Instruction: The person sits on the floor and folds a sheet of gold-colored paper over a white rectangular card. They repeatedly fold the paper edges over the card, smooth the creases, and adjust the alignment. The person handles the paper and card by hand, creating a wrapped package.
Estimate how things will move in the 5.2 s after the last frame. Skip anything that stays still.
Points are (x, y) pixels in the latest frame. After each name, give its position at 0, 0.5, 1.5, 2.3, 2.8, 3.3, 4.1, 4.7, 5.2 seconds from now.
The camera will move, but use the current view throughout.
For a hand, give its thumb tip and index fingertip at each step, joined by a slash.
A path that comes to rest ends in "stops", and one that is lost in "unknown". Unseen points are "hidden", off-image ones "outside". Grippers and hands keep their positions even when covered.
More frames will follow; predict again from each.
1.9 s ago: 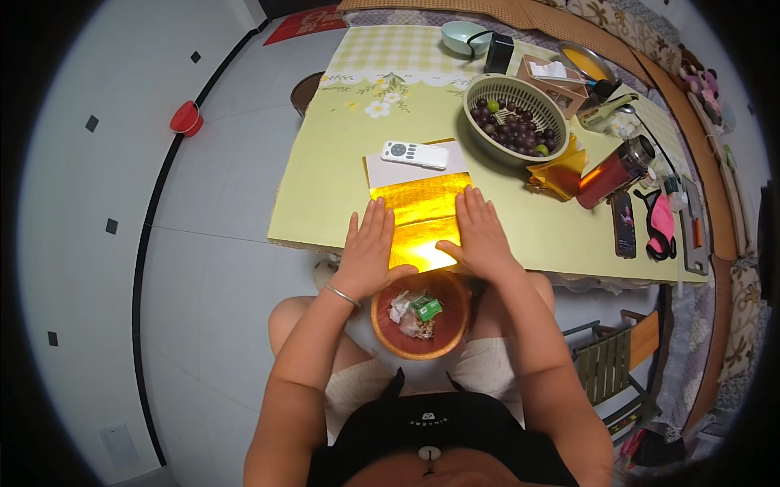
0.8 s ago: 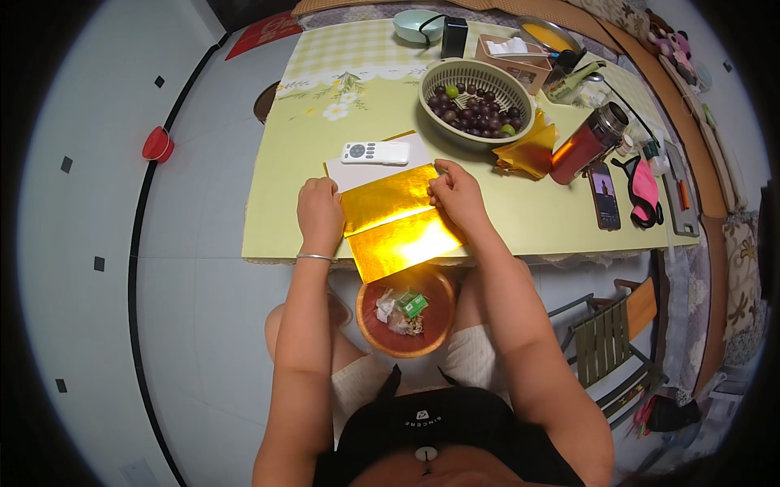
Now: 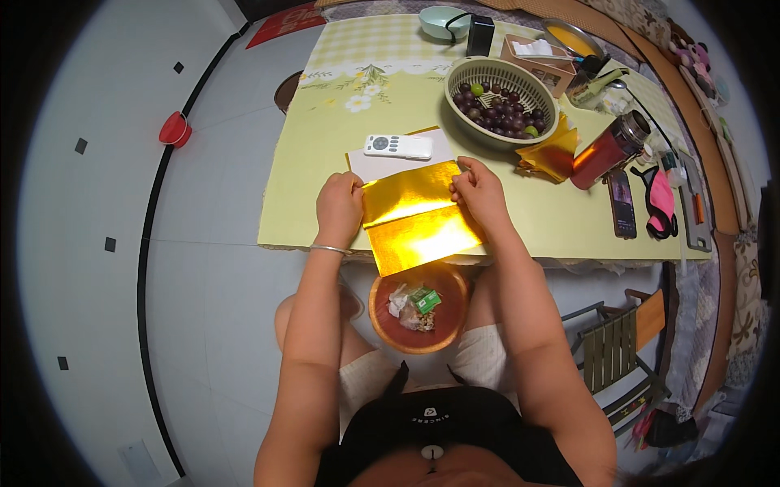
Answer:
left hand: (358, 188)/(356, 188) (359, 196)/(361, 191) (362, 201)/(365, 203) (369, 215)/(359, 222) (385, 218)/(401, 202) (381, 227)/(400, 211) (420, 263)/(374, 211) (372, 227)/(376, 218) (369, 212)/(372, 208)
right hand: (454, 179)/(454, 163) (456, 175)/(456, 164) (460, 171)/(461, 178) (458, 191)/(467, 203) (457, 194)/(468, 197) (414, 243)/(418, 197) (437, 237)/(450, 187) (446, 222)/(450, 183) (422, 212)/(421, 200)

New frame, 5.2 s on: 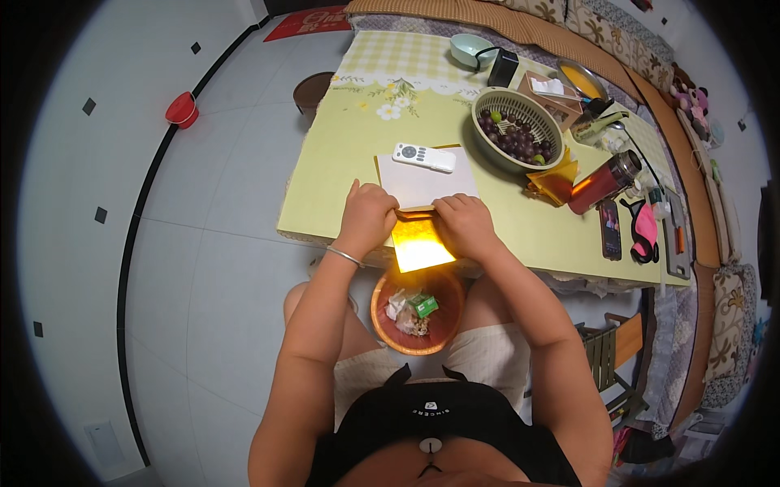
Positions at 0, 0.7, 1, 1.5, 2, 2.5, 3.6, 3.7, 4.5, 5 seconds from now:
gold foil sheet with white back: (427, 187) (420, 180) (443, 221) (463, 223) (434, 220) (437, 223) (430, 206) (432, 206) (435, 208) (426, 205)
left hand: (390, 213)/(393, 210) (411, 196)/(421, 178) (393, 211)/(411, 201) (430, 259)/(444, 229) (415, 259)/(417, 255) (406, 244)/(404, 240) (440, 258)/(429, 213) (448, 266)/(432, 213) (448, 261)/(427, 210) (446, 276)/(439, 220)
right hand: (438, 219)/(439, 208) (458, 201)/(449, 189) (462, 216)/(462, 183) (481, 247)/(477, 230) (465, 270)/(457, 257) (466, 255)/(467, 248) (450, 199)/(459, 196) (455, 196)/(465, 197) (456, 193)/(468, 196) (431, 223)/(433, 197)

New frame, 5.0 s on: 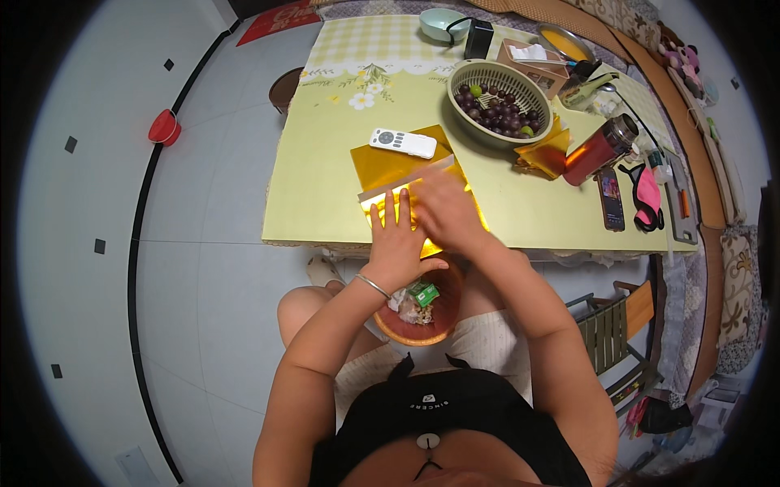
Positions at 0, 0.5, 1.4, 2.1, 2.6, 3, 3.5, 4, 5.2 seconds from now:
gold foil sheet with white back: (409, 194) (416, 200) (420, 208) (422, 199) (423, 199) (422, 199) (414, 215) (417, 216) (419, 208)
left hand: (440, 264)/(426, 207) (432, 260)/(391, 209) (435, 247)/(430, 237) (426, 214)/(416, 221) (424, 209)/(414, 215) (418, 215)/(411, 216) (366, 239)/(381, 221) (376, 251)/(387, 241) (391, 206)/(388, 192)
right hand: (417, 212)/(415, 185) (432, 225)/(442, 176) (458, 235)/(459, 227) (440, 249)/(439, 217) (429, 257)/(437, 212) (426, 261)/(429, 214) (447, 260)/(432, 236) (448, 236)/(447, 231) (419, 226)/(424, 203)

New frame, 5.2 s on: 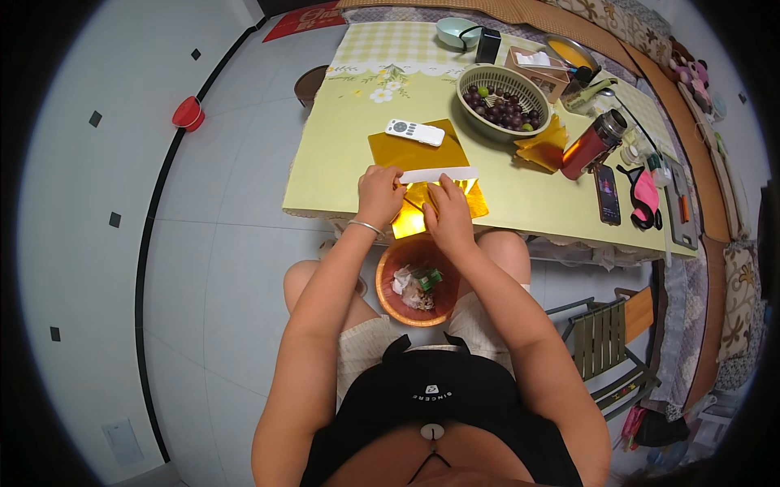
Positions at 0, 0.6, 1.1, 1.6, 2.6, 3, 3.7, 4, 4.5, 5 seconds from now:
gold foil sheet with white back: (427, 191) (426, 192) (430, 193) (430, 199) (432, 200) (433, 201) (436, 201) (440, 214) (444, 212) (423, 152)
left hand: (402, 188)/(400, 175) (406, 197)/(409, 185) (412, 197)/(407, 191) (416, 189)/(419, 179) (422, 262)/(437, 217) (424, 254)/(422, 198) (417, 218)/(415, 191) (417, 229)/(418, 201) (412, 215)/(415, 203) (383, 168)/(378, 165)
right hand: (426, 206)/(432, 186) (425, 209)/(427, 185) (450, 193)/(446, 171) (449, 192)/(436, 175) (439, 218)/(444, 174) (440, 217)/(444, 176) (463, 229)/(453, 198) (467, 227)/(464, 193) (476, 205)/(475, 194) (461, 159)/(467, 155)

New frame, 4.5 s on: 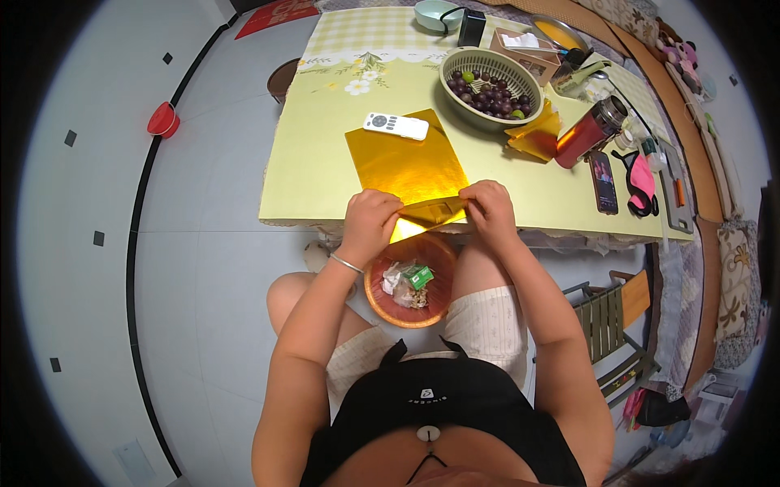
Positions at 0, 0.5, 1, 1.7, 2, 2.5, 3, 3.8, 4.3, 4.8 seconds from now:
gold foil sheet with white back: (433, 212) (408, 147) (401, 146) (395, 160) (398, 163) (542, 118) (544, 125) (540, 132) stops
left hand: (398, 216)/(400, 203) (363, 167)/(358, 164) (355, 161)/(355, 159) (354, 170)/(354, 168) (356, 169)/(357, 163) (364, 172)/(366, 158) (373, 179)/(373, 162) (376, 182)/(375, 164) (376, 179)/(376, 164) (380, 174)/(379, 161)
right hand: (466, 202)/(465, 190) (448, 153)/(455, 149) (449, 159)/(446, 152) (437, 176)/(438, 177) (440, 176)/(442, 179) (528, 148)/(525, 149) (531, 149)/(527, 151) (525, 145)/(518, 147) (531, 162)/(531, 161) (541, 157)/(541, 155)

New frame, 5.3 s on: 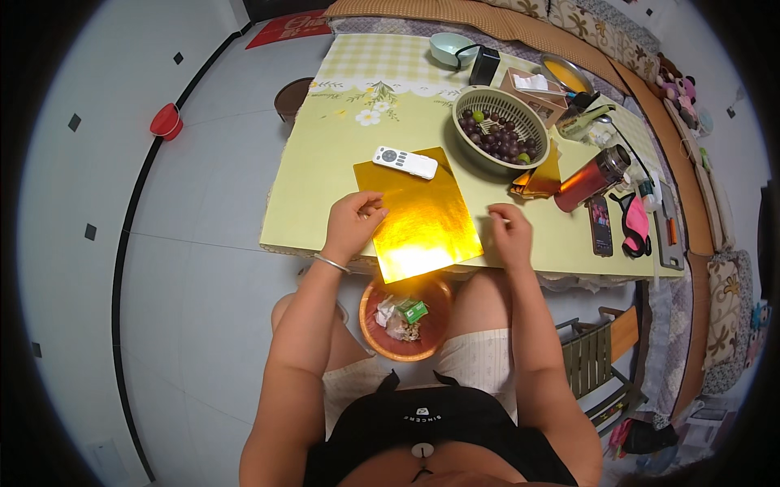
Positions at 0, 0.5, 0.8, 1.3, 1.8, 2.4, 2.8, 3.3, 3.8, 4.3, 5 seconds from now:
stack of gold foil sheets: (419, 214) (407, 209) (417, 216) (414, 202) (386, 188) (418, 211) stops
white remote control: (406, 162) (407, 161) (475, 185) (500, 204) (500, 204) (500, 204) (491, 195) (495, 200) (418, 161) (412, 160) (412, 160)
left hand: (383, 213)/(378, 197) (414, 267)/(415, 243) (404, 248)/(397, 243) (393, 223)/(394, 221) (365, 218)/(369, 203) (417, 279)/(410, 247) (402, 276)/(408, 243) (403, 274)/(410, 245) (400, 275)/(409, 247) (410, 266)/(415, 246) (412, 256)/(407, 252)
right hand: (495, 213)/(493, 203) (424, 180)/(424, 159) (484, 206)/(490, 186) (452, 226)/(437, 234) (428, 186)/(426, 176) (445, 197)/(450, 175) (483, 197)/(497, 181) (499, 215)/(503, 195) (435, 170)/(423, 155) (438, 208)/(431, 188) (473, 261)/(469, 239)

